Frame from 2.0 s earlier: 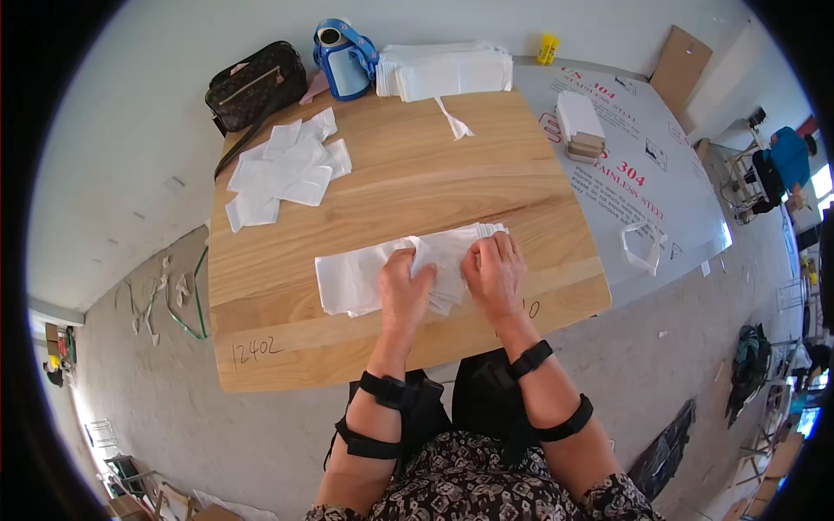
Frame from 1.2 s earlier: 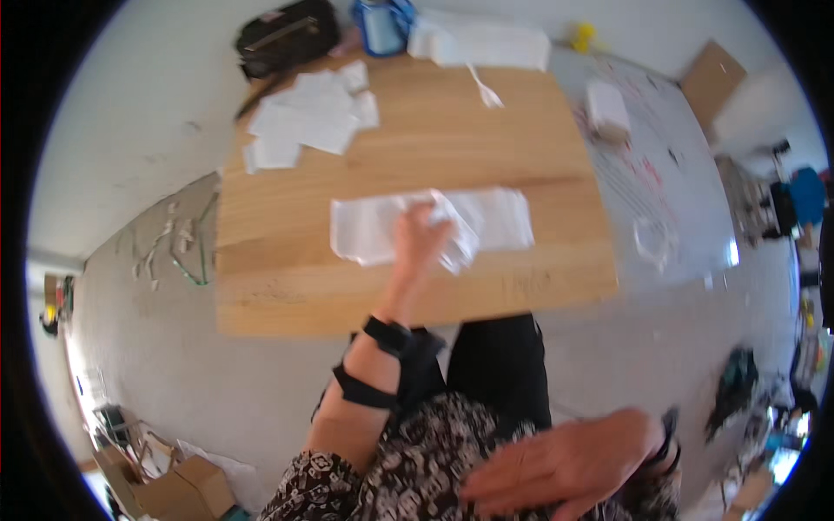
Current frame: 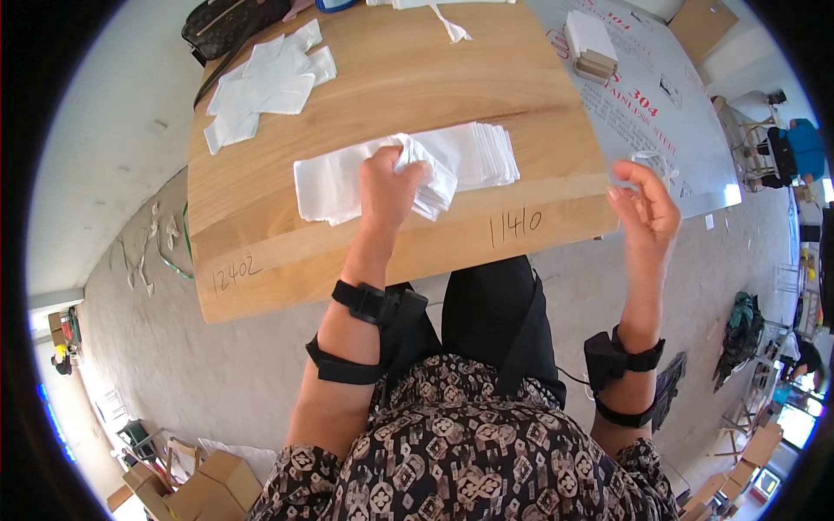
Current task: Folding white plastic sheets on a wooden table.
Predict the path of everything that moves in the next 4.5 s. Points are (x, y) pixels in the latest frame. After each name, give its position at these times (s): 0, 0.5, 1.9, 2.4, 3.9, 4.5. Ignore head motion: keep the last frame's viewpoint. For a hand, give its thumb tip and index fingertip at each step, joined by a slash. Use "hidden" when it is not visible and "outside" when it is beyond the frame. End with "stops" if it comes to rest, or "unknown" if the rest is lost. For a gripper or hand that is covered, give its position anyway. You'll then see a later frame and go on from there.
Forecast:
right hand: (613, 186)/(617, 171) (480, 156)/(486, 151) (468, 152)/(472, 153) (454, 162)/(459, 161) (457, 160)/(464, 157) (467, 151)/(473, 152)

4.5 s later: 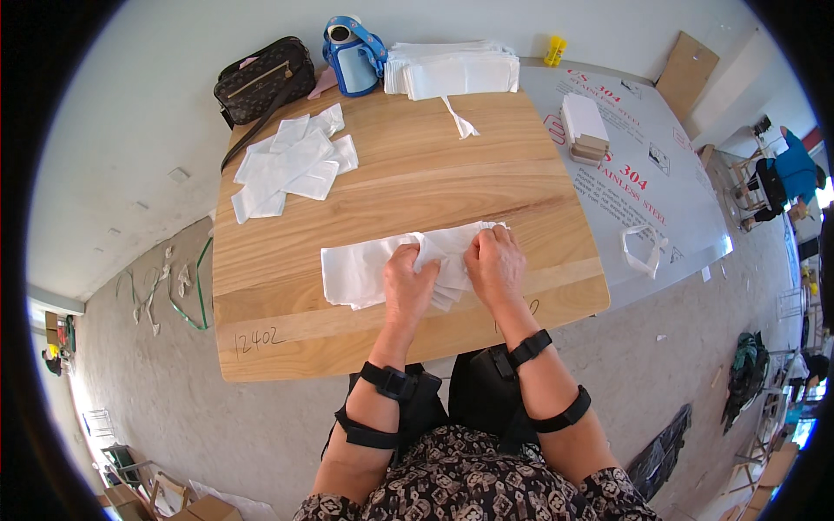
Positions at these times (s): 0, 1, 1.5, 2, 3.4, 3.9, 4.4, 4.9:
left hand: (434, 264)/(425, 251) (433, 260)/(424, 249) (435, 264)/(426, 255) (435, 264)/(426, 251) (433, 263)/(426, 251) (425, 251)/(421, 255) (405, 235)/(419, 264) (421, 242)/(425, 258)
right hand: (475, 245)/(481, 246) (475, 247)/(481, 245) (439, 286)/(445, 282) (474, 245)/(480, 243) (472, 252)/(481, 242) (450, 268)/(461, 267) (427, 299)/(456, 251) (446, 285)/(446, 260)

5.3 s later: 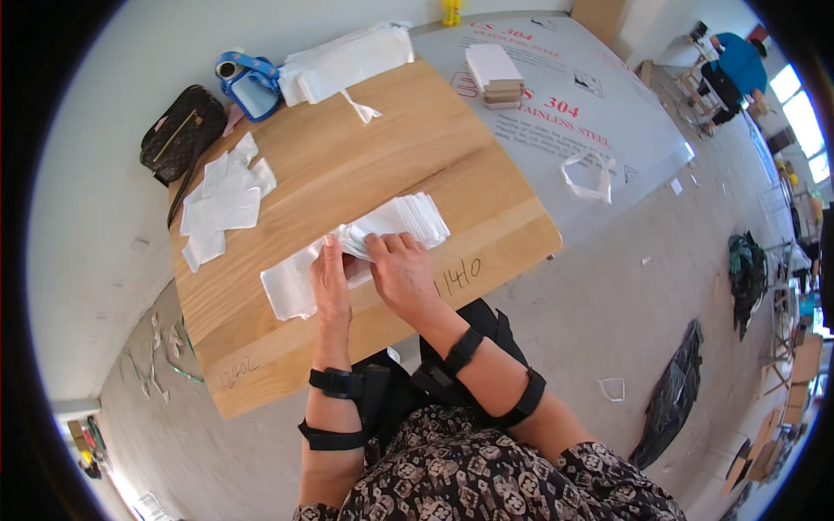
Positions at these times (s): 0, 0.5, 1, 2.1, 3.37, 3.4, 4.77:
left hand: (325, 234)/(351, 246) (269, 267)/(287, 260) (283, 261)/(302, 260) (347, 289)/(366, 292) (369, 309)/(381, 313) (376, 310)/(385, 315) (472, 397)/(477, 376)
right hand: (379, 262)/(375, 246) (368, 304)/(364, 285) (328, 368)/(343, 358) (346, 453)/(348, 441) (629, 375)/(619, 377) (626, 375)/(617, 377) (579, 380)/(575, 381)

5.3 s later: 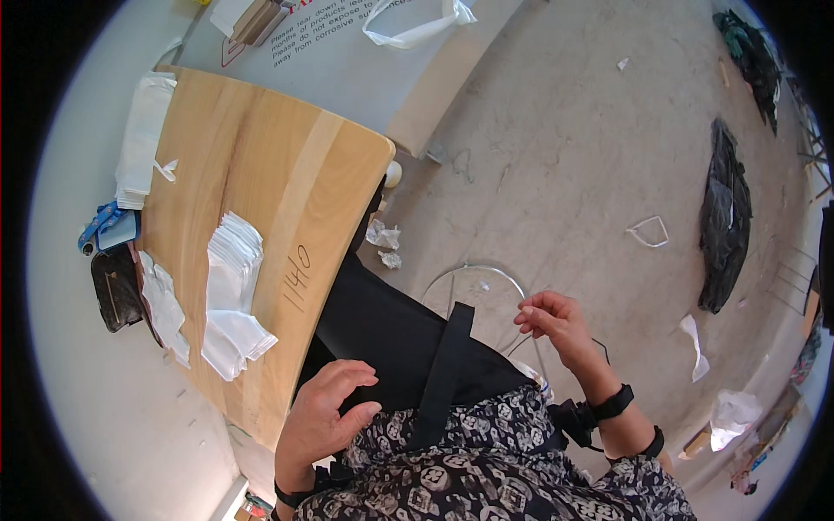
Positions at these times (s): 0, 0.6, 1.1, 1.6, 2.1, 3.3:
left hand: (376, 409)/(371, 383) (385, 415)/(382, 389) (387, 406)/(385, 379) (388, 403)/(385, 377) (386, 405)/(385, 379) (393, 411)/(387, 390)
right hand: (528, 308)/(525, 308) (488, 364)/(468, 321) (494, 386)/(486, 368) (530, 310)/(508, 319) (588, 216)/(561, 223) (520, 232)/(501, 253)

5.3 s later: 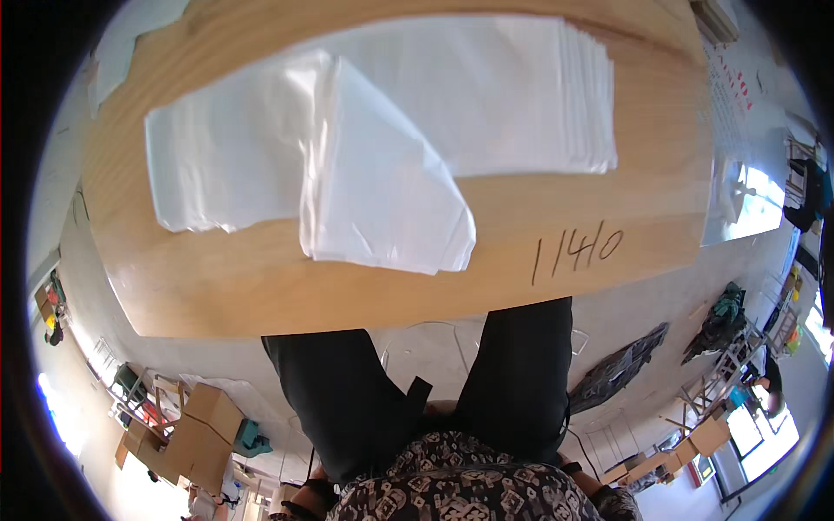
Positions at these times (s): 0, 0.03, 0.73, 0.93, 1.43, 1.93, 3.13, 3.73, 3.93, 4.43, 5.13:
left hand: (348, 410)/(353, 398) (350, 408)/(355, 396) (314, 415)/(319, 405) (286, 405)/(289, 397) (268, 467)/(275, 454) (282, 483)/(286, 467) (305, 503)/(307, 487) (325, 512)/(325, 496) (346, 515)/(343, 498) (385, 503)/(382, 489) (475, 452)/(480, 446)
right hand: (546, 432)/(542, 423) (545, 430)/(541, 421) (540, 419)/(535, 413) (561, 412)/(558, 406) (615, 413)/(617, 401) (611, 416)/(612, 405) (620, 426)/(621, 416) (611, 427)/(612, 420) (606, 424)/(606, 417) (604, 418)/(604, 411) (609, 400)/(610, 390)

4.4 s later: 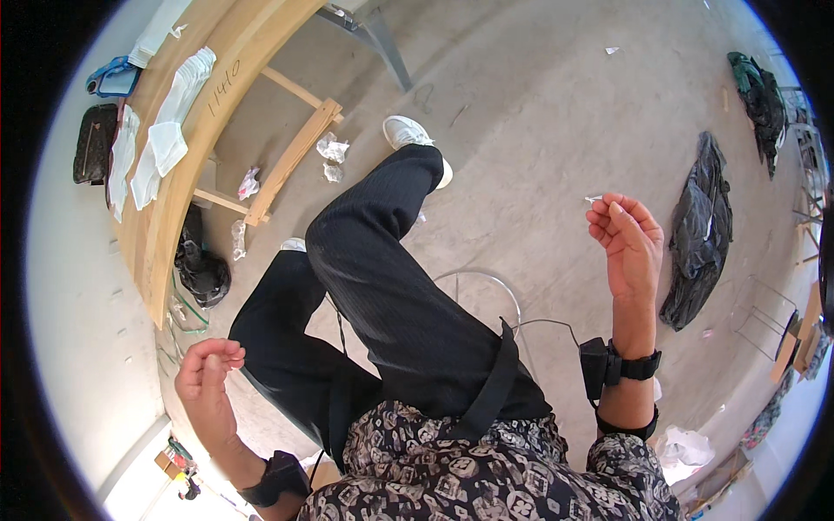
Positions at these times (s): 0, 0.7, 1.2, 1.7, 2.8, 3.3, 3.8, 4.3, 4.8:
left hand: (216, 353)/(225, 346) (385, 331)/(378, 314) (454, 429)/(455, 411) (437, 428)/(442, 410) (419, 429)/(422, 424) (404, 361)/(406, 342) (395, 365)/(391, 359) (397, 372)/(392, 365) (395, 384)/(388, 380)
right hand: (616, 205)/(607, 197) (610, 183)/(601, 172) (596, 203)/(587, 196) (609, 239)/(601, 230) (614, 253)/(607, 247) (603, 247)/(595, 241) (602, 247)/(593, 241) (605, 235)/(596, 229) (598, 239)/(588, 231)

